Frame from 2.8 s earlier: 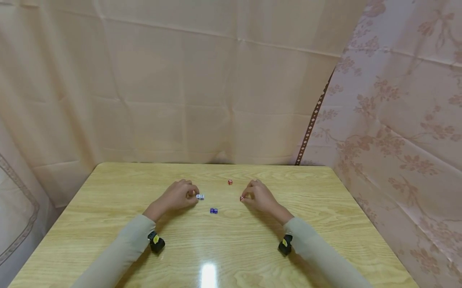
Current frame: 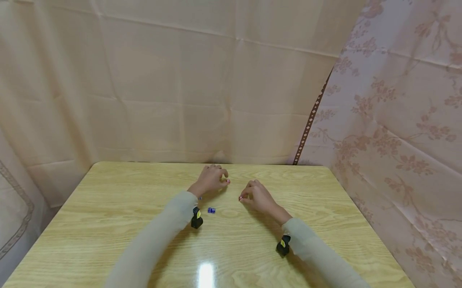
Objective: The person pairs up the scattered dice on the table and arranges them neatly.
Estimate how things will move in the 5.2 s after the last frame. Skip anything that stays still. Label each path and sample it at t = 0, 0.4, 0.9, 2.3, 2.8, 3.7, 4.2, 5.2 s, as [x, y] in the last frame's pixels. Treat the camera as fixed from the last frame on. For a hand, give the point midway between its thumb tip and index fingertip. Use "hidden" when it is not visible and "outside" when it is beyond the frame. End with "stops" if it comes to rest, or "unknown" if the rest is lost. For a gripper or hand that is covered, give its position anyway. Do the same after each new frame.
red die: [228, 182] [228, 181] [228, 182] [228, 196] [232, 198] [233, 198] stops
left hand: [229, 181] [229, 182] [228, 184] [229, 198] [233, 199] [234, 199] stops

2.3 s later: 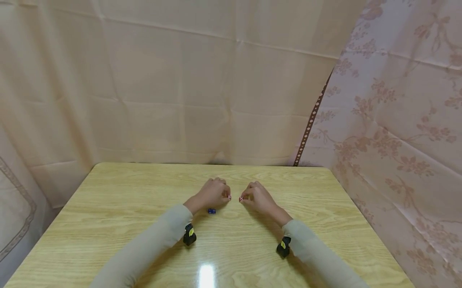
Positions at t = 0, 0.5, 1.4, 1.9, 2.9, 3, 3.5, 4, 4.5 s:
red die: [229, 197] [233, 199] [234, 199] [235, 199] stops

